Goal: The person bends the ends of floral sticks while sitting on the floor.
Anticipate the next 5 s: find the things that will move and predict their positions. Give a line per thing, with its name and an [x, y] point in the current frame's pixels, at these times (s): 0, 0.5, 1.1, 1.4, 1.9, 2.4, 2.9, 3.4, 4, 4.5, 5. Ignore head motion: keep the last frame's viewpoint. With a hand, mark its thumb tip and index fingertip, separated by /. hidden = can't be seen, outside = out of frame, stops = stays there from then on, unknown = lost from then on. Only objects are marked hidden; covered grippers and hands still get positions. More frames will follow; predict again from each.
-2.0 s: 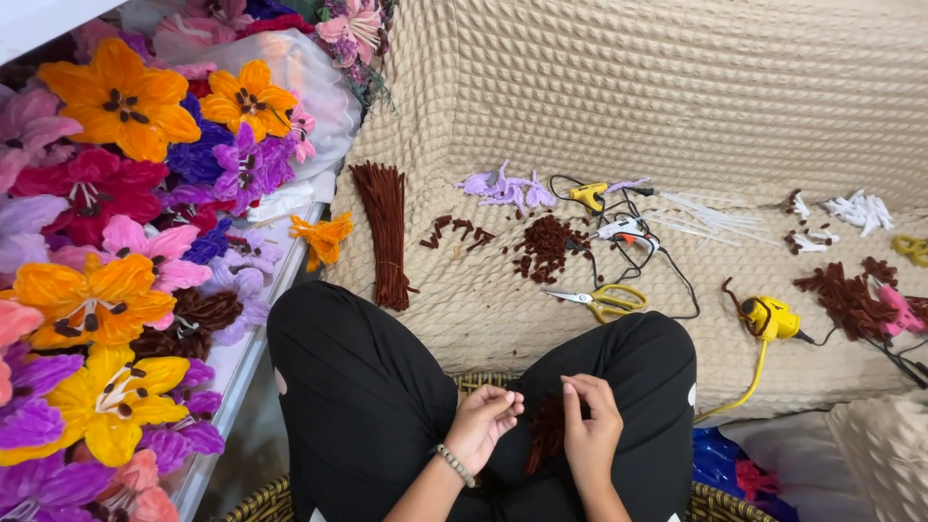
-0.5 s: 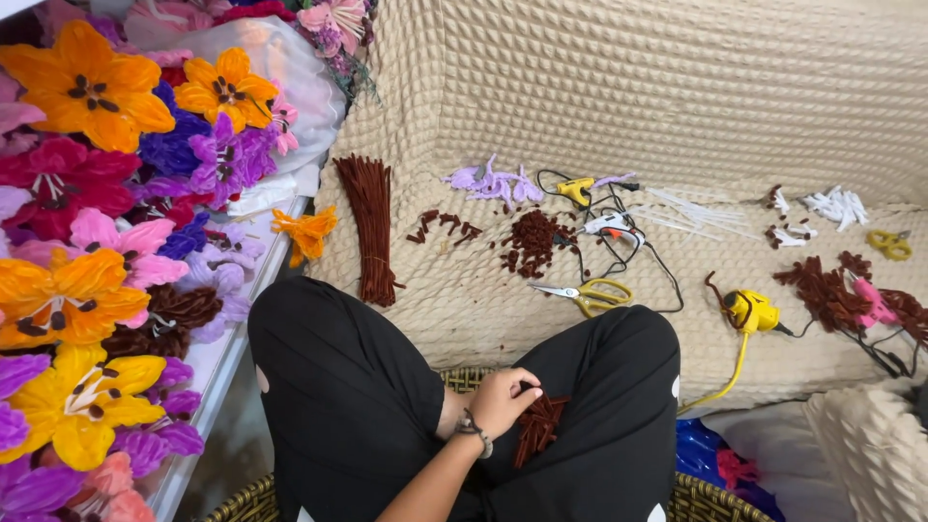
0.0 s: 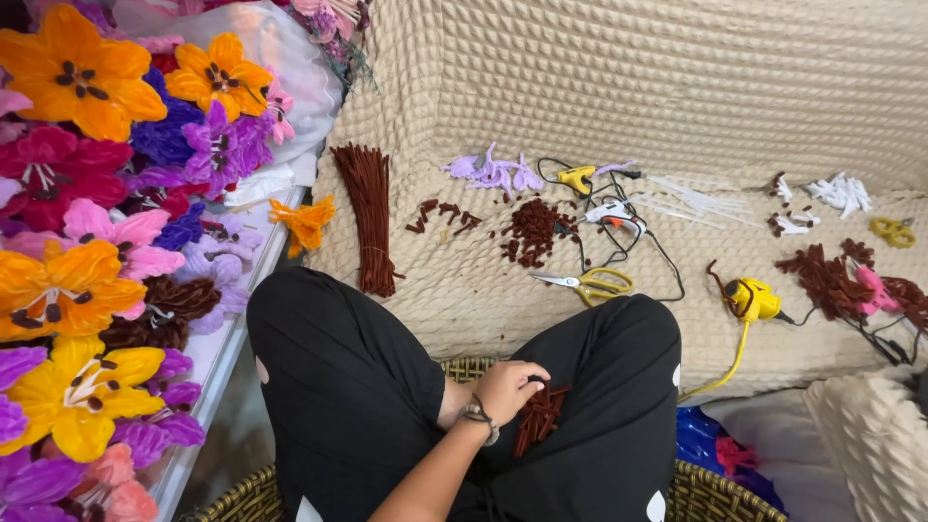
left hand: [537, 391]/[547, 382] [538, 396]/[545, 394] [508, 369]/[510, 376] [503, 357]/[505, 365] [502, 361]/[503, 370] [505, 365]/[508, 371] [513, 372]/[512, 378] [518, 380]/[526, 375] [507, 390]/[505, 388] [514, 386]/[516, 387] [517, 381]/[522, 379]

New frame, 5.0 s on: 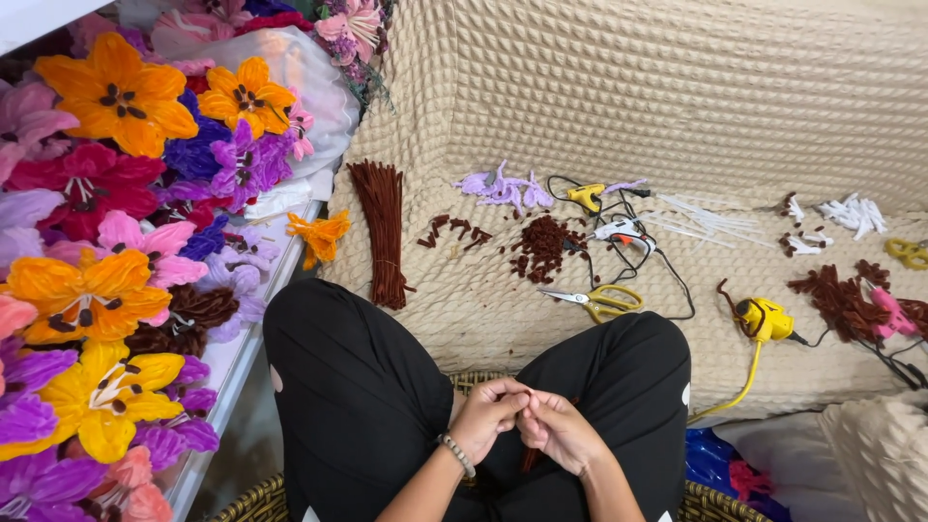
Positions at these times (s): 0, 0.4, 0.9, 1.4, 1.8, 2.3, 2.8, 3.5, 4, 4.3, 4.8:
left hand: [525, 398]/[531, 395] [525, 398]/[525, 397] [511, 389]/[515, 391] [510, 390]/[514, 392] [513, 388]/[514, 393] [503, 382]/[513, 378] [538, 421]/[536, 411] [536, 420]/[536, 415] [536, 412]/[528, 416] [530, 419]/[529, 418] [527, 412]/[526, 418]
right hand: [531, 396]/[523, 408] [531, 394]/[523, 403] [519, 400]/[520, 394] [517, 400]/[524, 399] [522, 397]/[524, 400] [542, 388]/[539, 384] [584, 381]/[577, 374] [578, 382]/[572, 376] [576, 381]/[569, 376] [574, 382]/[568, 377] [542, 390]/[534, 391]

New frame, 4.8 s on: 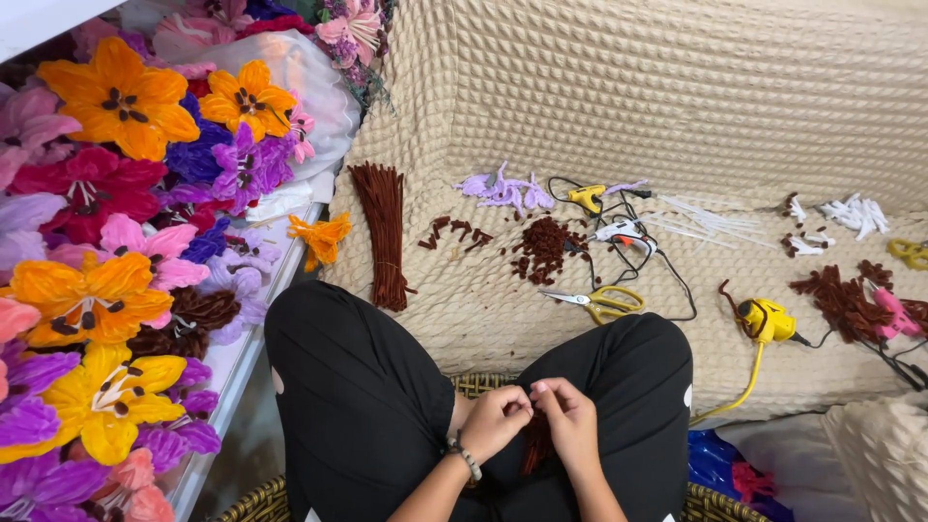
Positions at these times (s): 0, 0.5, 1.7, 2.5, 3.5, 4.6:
short brown chenille stick: [532, 405] [511, 391] [519, 397] [526, 389] [516, 402] [529, 399]
left hand: [527, 412]/[526, 418] [503, 378]/[508, 379] [517, 385]/[522, 387] [523, 395]/[528, 391] [513, 407]/[512, 402] [524, 402]/[532, 395]
right hand: [542, 389]/[533, 391] [520, 409]/[516, 399] [524, 404]/[516, 406] [535, 393]/[531, 408] [525, 398]/[515, 411] [532, 400]/[520, 399]

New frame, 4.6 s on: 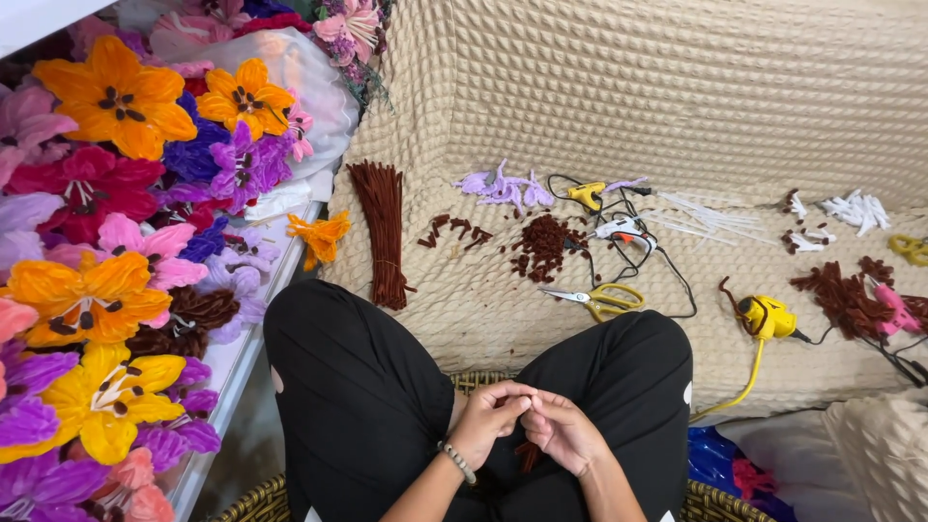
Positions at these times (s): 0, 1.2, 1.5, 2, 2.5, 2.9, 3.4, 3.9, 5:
short brown chenille stick: hidden [529, 420] [519, 404] [514, 389] [509, 398] [501, 406] [513, 400] [517, 395] [521, 396]
left hand: [526, 402]/[533, 395] [515, 426]/[513, 424] [511, 410]/[511, 410] [506, 388]/[510, 393] [504, 389]/[506, 399] [503, 390]/[506, 392] [510, 394]/[512, 394] [514, 398]/[517, 397] [517, 404]/[522, 404]
right hand: [534, 400]/[521, 399] [555, 381]/[541, 381] [532, 396]/[519, 399] [536, 395]/[525, 385] [519, 408]/[512, 401] [510, 417]/[500, 411] [523, 404]/[517, 402] [524, 403]/[518, 423] [529, 396]/[521, 417]

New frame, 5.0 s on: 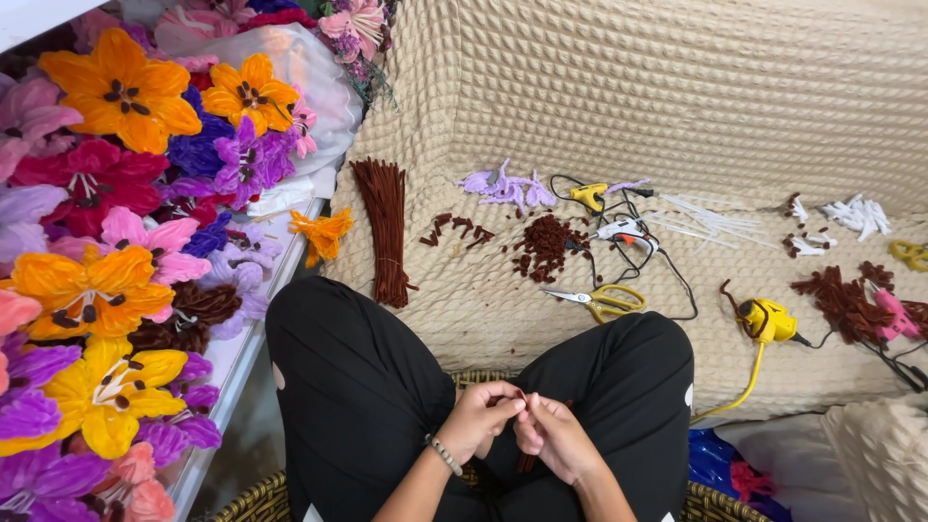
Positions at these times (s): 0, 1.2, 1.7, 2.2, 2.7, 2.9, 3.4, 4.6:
left hand: [519, 404]/[525, 403] [517, 400]/[522, 401] [514, 398]/[517, 400] [508, 406]/[510, 407] [520, 400]/[528, 398] [516, 398]/[526, 396] [513, 400]/[516, 400] [528, 419]/[529, 424]
right hand: [532, 395]/[523, 417] [527, 399]/[522, 420] [527, 398]/[519, 414] [522, 407]/[511, 418] [527, 400]/[514, 407] [525, 399]/[513, 408] [580, 377]/[557, 385] [571, 382]/[557, 385]

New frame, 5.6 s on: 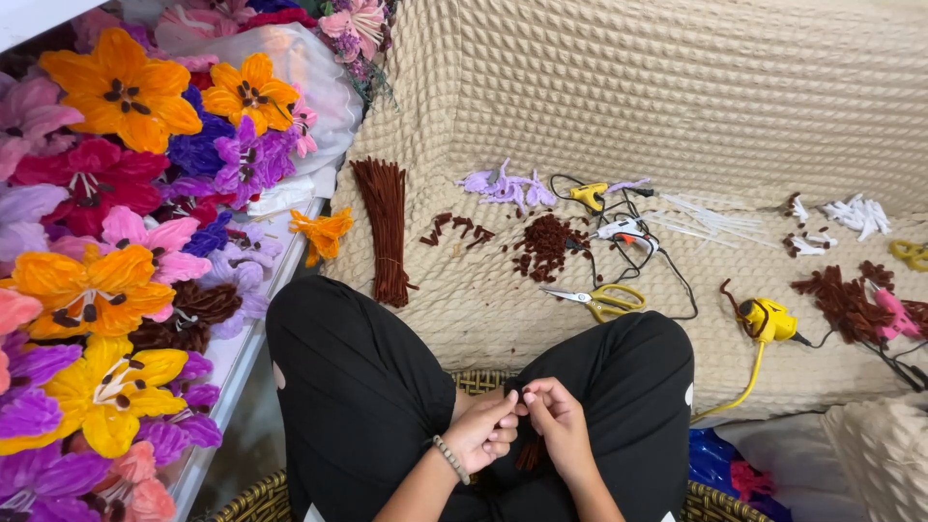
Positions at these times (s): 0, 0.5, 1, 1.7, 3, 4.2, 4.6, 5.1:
short brown chenille stick: [521, 394] [516, 394] [519, 396] [518, 397] [519, 401] [521, 404] [519, 399] [496, 403]
left hand: [511, 392]/[520, 410] [507, 391]/[507, 396] [515, 394]/[509, 399] [514, 393]/[511, 397] [513, 409]/[515, 407] [515, 406]/[520, 406] [514, 403]/[518, 402] [496, 392]/[498, 388]
right hand: [530, 396]/[524, 392] [523, 402]/[517, 400] [523, 401]/[518, 407] [522, 405]/[513, 406] [533, 394]/[520, 412] [525, 404]/[524, 418] [523, 403]/[522, 415] [539, 389]/[523, 398]

